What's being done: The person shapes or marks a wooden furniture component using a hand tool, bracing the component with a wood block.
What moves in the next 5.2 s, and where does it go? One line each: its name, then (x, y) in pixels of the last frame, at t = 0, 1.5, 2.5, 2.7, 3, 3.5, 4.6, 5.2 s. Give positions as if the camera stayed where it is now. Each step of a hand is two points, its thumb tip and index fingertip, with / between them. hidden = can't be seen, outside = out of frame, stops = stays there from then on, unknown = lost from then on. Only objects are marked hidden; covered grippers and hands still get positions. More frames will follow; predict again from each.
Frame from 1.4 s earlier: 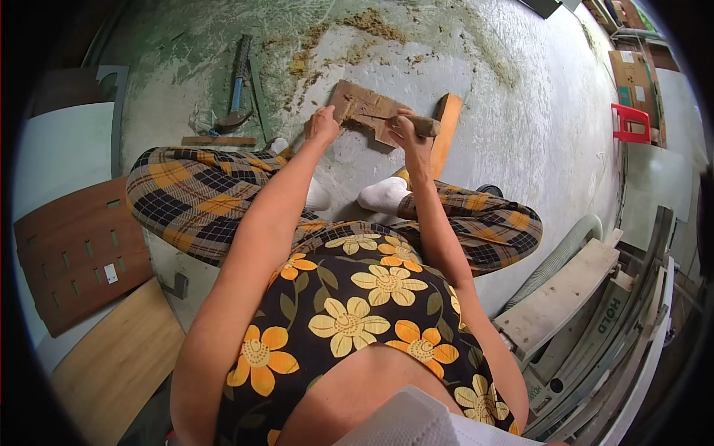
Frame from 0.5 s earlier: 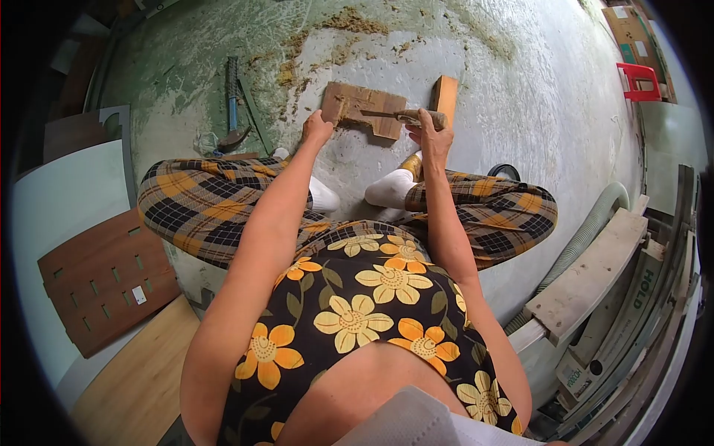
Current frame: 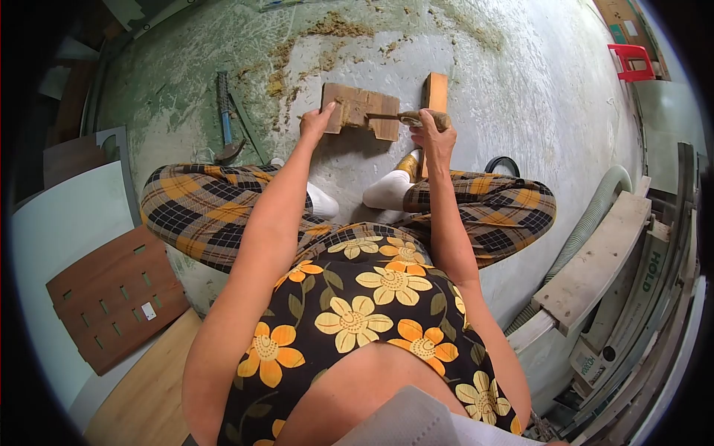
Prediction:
notched brown wooden board: (360, 108) (329, 102) (334, 112) (331, 113) (330, 113) (326, 111) (341, 121) (341, 121)
wooden-handled chisel: (415, 118) (372, 126) (350, 140) (352, 138) (348, 137) (345, 128) (313, 103) (308, 94)
long orange wood block: (434, 107) (434, 107) (434, 107) (434, 107) (434, 107) (434, 107) (434, 107) (436, 121)
left hand: (334, 103)/(326, 117) (302, 113)/(286, 116) (307, 130)/(294, 114) (307, 120)/(292, 125) (303, 116)/(295, 132) (302, 115)/(292, 129) (323, 112)/(313, 94) (329, 93)/(309, 87)
right hand: (422, 111)/(422, 111) (385, 136)/(387, 124) (362, 157)/(364, 139) (363, 155)/(364, 134) (361, 154)/(355, 132) (355, 135)/(349, 119) (300, 106)/(314, 98) (425, 138)/(450, 136)

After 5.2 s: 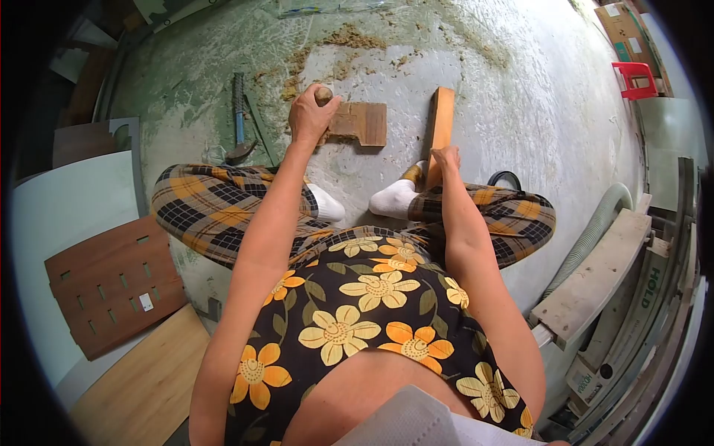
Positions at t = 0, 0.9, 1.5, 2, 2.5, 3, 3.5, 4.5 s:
long orange wood block: (442, 134) (445, 94) (441, 84) (436, 84) (389, 83) (363, 91) (378, 81) (359, 83)
left hand: (342, 99)/(324, 92) (327, 106)/(315, 98) (331, 105)/(320, 96) (335, 104)/(322, 94) (344, 105)/(331, 91) stops
right hand: (431, 150)/(455, 149) (434, 105)/(436, 102) (426, 123)/(437, 101) (421, 127)/(434, 104) (387, 144)/(408, 98) (371, 141)/(372, 108) (379, 139)/(400, 94) (380, 144)/(394, 96)

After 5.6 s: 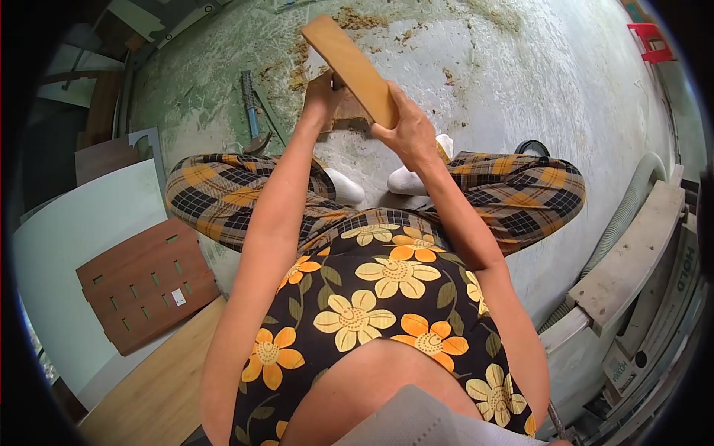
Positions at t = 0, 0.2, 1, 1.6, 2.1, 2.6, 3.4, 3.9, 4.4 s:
long orange wood block: (354, 71) (373, 62) (372, 62) (343, 69) (347, 78) (374, 62) (360, 64) (356, 68) (353, 72)
left hand: (351, 89)/(341, 78) (338, 84)/(325, 76) (345, 91)/(334, 84) (347, 92)/(337, 80) (350, 92)/(344, 78) (344, 88)/(331, 80) (347, 96)/(338, 83) stops
right hand: (380, 127)/(390, 86) (390, 120)/(405, 78) (390, 118)/(403, 77) (375, 130)/(386, 82) (377, 133)/(386, 85) (390, 120)/(405, 73) (379, 127)/(392, 77) (376, 131)/(390, 82) (381, 131)/(390, 83)

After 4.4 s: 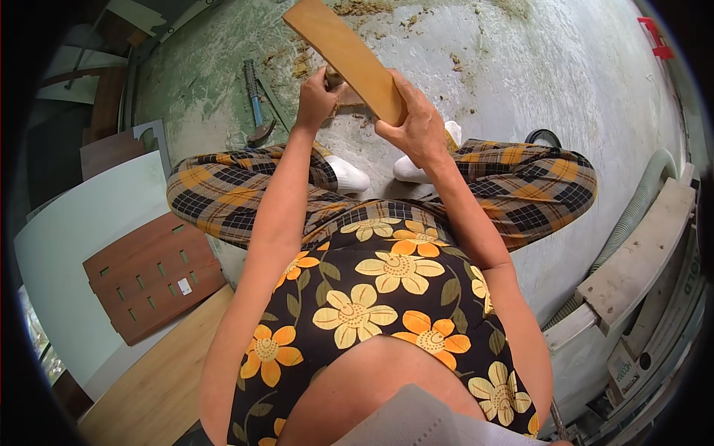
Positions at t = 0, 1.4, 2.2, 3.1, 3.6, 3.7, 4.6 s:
wooden-handled chisel: (332, 79) (336, 87) (334, 78) (326, 69) (328, 69) (328, 68) (342, 66)
long orange wood block: (349, 60) (345, 70) (353, 60) (367, 53) stops
left hand: (346, 84)/(339, 72) (346, 84)/(346, 73) (349, 82)/(344, 70) (339, 73)/(332, 63) (340, 72)/(333, 62) (340, 72)/(334, 62) (348, 70)/(345, 63)
right hand: (381, 122)/(390, 71) (381, 127)/(385, 77) (383, 121)/(392, 70) (388, 115)/(400, 68) (388, 115)/(398, 70) (388, 115)/(399, 69) (382, 112)/(399, 60)

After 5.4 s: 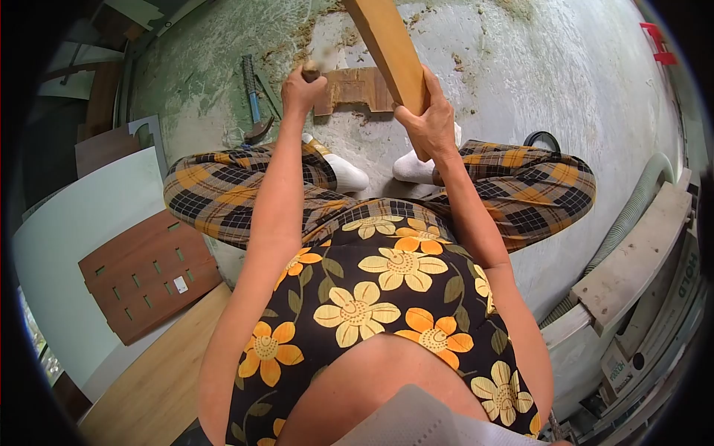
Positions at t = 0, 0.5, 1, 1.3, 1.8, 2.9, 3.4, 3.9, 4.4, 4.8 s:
long orange wood block: (394, 54) (411, 50) (404, 48) (398, 47) (327, 43) (279, 56) (296, 61) (307, 43) (306, 44) (302, 39)
right hand: (399, 107)/(418, 64) (412, 103)/(431, 61) (409, 102)/(426, 60) (405, 103)/(421, 61) (360, 91)/(362, 33) (324, 86)/(307, 39) (341, 86)/(332, 44) (343, 83)/(341, 34) (343, 84)/(341, 34) (329, 75)/(323, 23)

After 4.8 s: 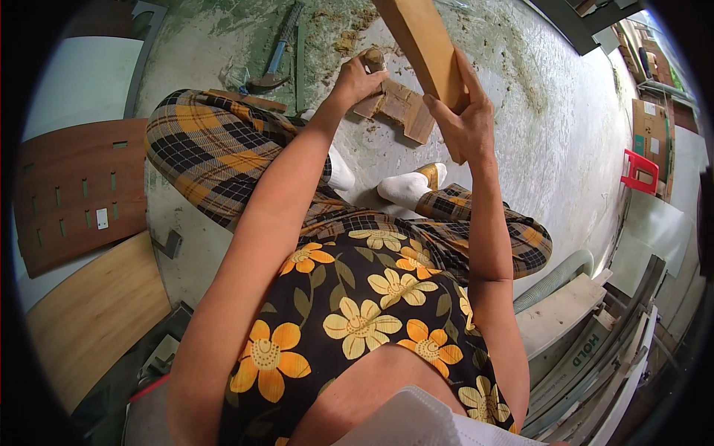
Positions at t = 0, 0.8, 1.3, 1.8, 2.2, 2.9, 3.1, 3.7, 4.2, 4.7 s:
wooden-handled chisel: (375, 62) (368, 63) (371, 59) (373, 59) (382, 65) (388, 72) (397, 76) (389, 72) (381, 70) (386, 78)
long orange wood block: (427, 49) (375, 42) (407, 43) (402, 45) (436, 56) (456, 68) (471, 70) (454, 72) (442, 71) (452, 73)
left hand: (387, 74)/(375, 64) (383, 64)/(376, 58) (381, 65)/(374, 67) (386, 67)/(381, 66) (393, 74)/(381, 67) (401, 82)/(387, 68) (410, 86)/(396, 70) (401, 83)/(387, 66) (394, 80)/(383, 76) (400, 87)/(387, 70)
right hand: (428, 99)/(454, 53) (402, 94)/(414, 50) (409, 86)/(431, 43) (407, 104)/(427, 64) (432, 110)/(460, 74) (449, 121)/(480, 86) (458, 122)/(498, 80) (439, 122)/(471, 82) (438, 128)/(464, 92) (447, 129)/(480, 84)

